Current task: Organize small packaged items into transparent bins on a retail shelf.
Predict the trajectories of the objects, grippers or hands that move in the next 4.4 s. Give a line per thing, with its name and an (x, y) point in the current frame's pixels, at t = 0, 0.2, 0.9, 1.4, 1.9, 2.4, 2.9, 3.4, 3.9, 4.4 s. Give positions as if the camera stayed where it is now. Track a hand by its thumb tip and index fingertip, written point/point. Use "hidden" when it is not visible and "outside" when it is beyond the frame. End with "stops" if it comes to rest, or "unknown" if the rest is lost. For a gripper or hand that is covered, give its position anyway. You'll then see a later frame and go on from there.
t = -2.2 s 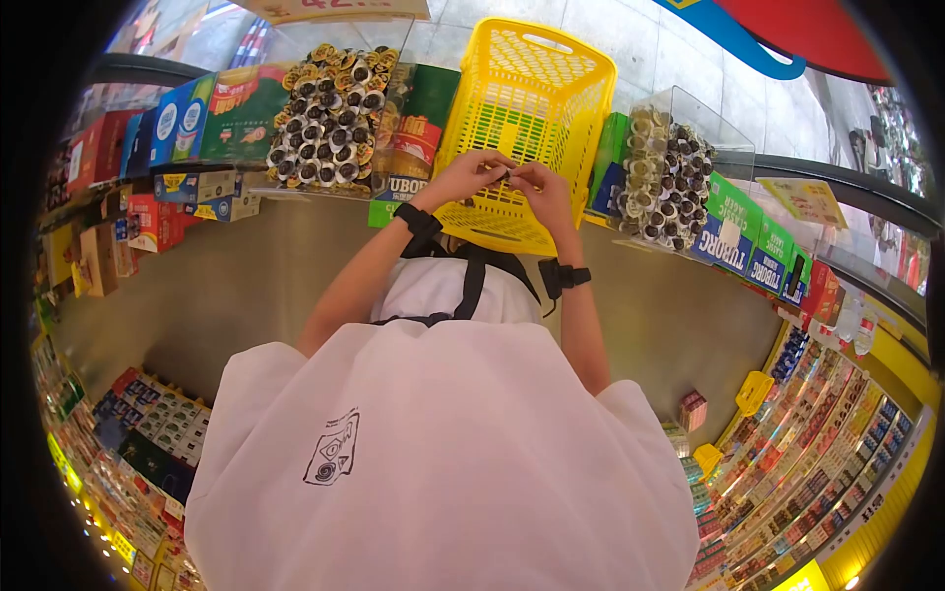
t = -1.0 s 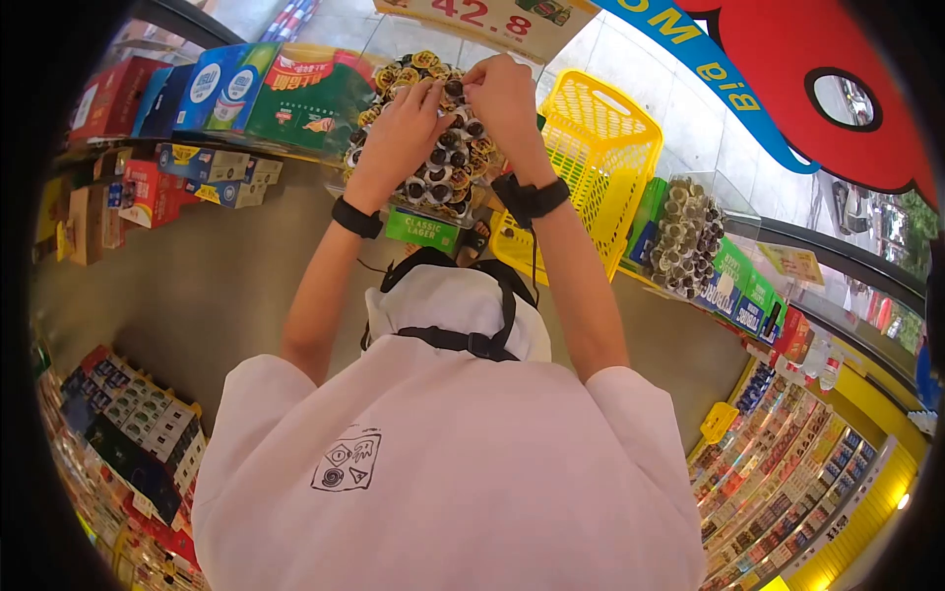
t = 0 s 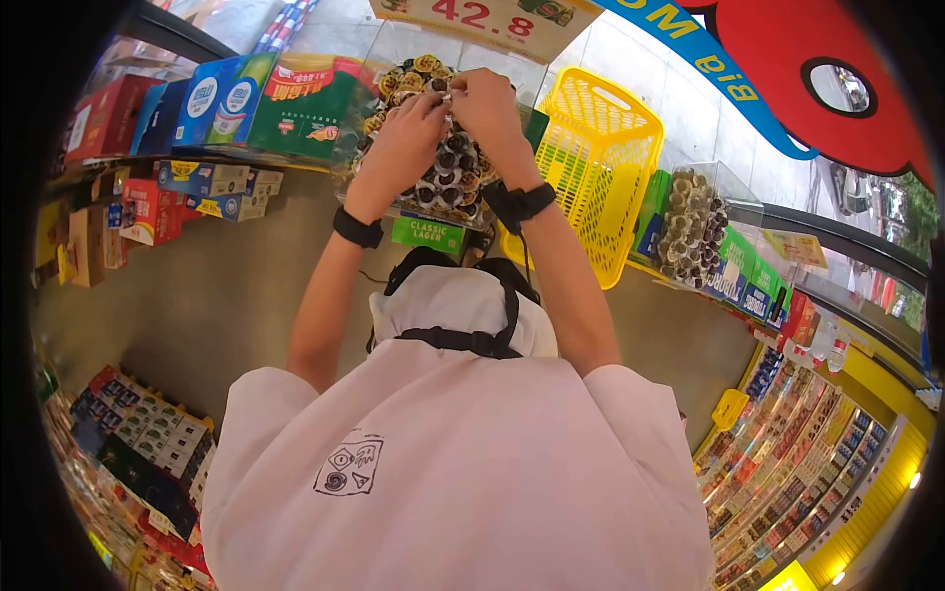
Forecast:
dark jelly cup with gold lid: (447, 98) (469, 100) (469, 100) hidden hidden hidden hidden hidden hidden hidden
dark jelly cup with gold lid: hidden hidden hidden hidden hidden hidden (537, 220) (553, 209) stops
left hand: (444, 124)/(448, 101) (474, 161)/(491, 134) (550, 229)/(556, 223) (538, 216)/(539, 213) (518, 234)/(512, 234) (513, 227)/(510, 225) (527, 227)/(524, 220) (556, 216)/(552, 209) (550, 208)/(544, 197) (555, 213)/(552, 199)
right hand: (452, 86)/(453, 79) (497, 96)/(495, 92) (575, 195)/(573, 185) (541, 227)/(532, 219) (539, 239)/(521, 225) (527, 239)/(518, 230) (534, 221)/(533, 223) (559, 202)/(560, 205) stops

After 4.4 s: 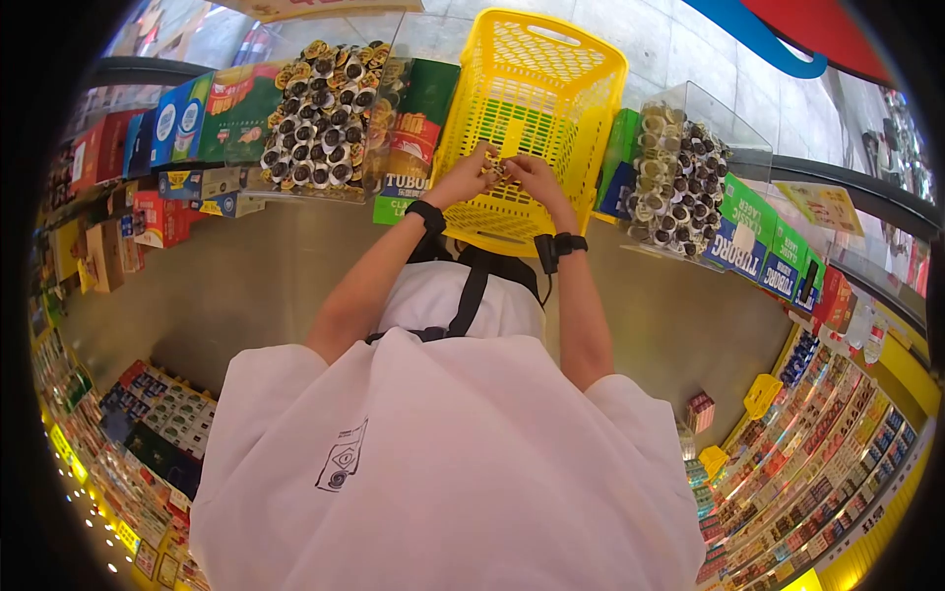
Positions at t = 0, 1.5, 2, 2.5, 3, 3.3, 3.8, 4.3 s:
dark jelly cup with gold lid: (496, 168) (503, 178) (498, 173) (463, 164) (362, 158) (294, 145) (267, 115) (274, 110)
left hand: (496, 173)/(493, 158) (506, 186)/(505, 168) (500, 184)/(499, 174) (471, 166)/(472, 157) (377, 162)/(370, 137) (300, 147)/(295, 125) (259, 144)/(252, 109) (273, 139)/(267, 103)
right hand: (505, 164)/(503, 166) (513, 169)/(506, 167) (508, 170)/(504, 167) (479, 175)/(474, 164) (381, 154)/(381, 136) (310, 136)/(307, 127) (277, 103)/(276, 98) (280, 101)/(284, 99)

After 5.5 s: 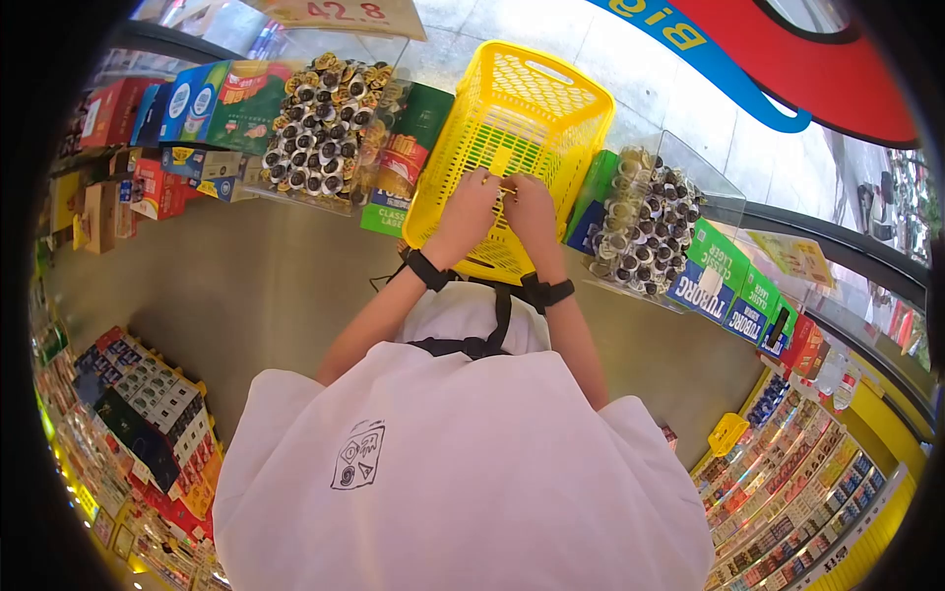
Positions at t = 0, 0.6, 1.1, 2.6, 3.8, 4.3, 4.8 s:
dark jelly cup with pale lid: (490, 192) (490, 192) (491, 193) (498, 194) (509, 196) (660, 243) (694, 249)
left hand: (483, 200)/(496, 181) (489, 199)/(490, 190) (488, 202)/(490, 194) (492, 202)/(493, 198) (512, 201)/(515, 184) (655, 254)/(671, 238) (674, 274)/(689, 257)
right hand: (509, 188)/(508, 180) (486, 207)/(493, 183) (494, 200)/(493, 188) (488, 192)/(495, 193) (528, 199)/(528, 187) (672, 241)/(673, 234) (700, 240)/(701, 237)

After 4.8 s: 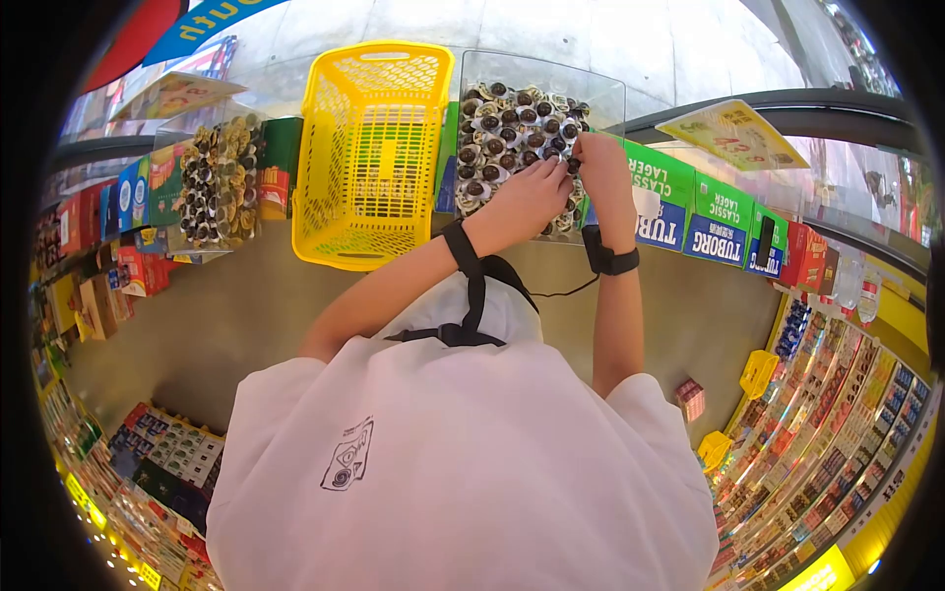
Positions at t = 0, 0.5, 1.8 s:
left hand: (554, 201)/(566, 175) (565, 210)/(569, 174) (327, 191)/(328, 171)
right hand: (582, 152)/(581, 148) (572, 154)/(579, 149) (431, 167)/(428, 155)

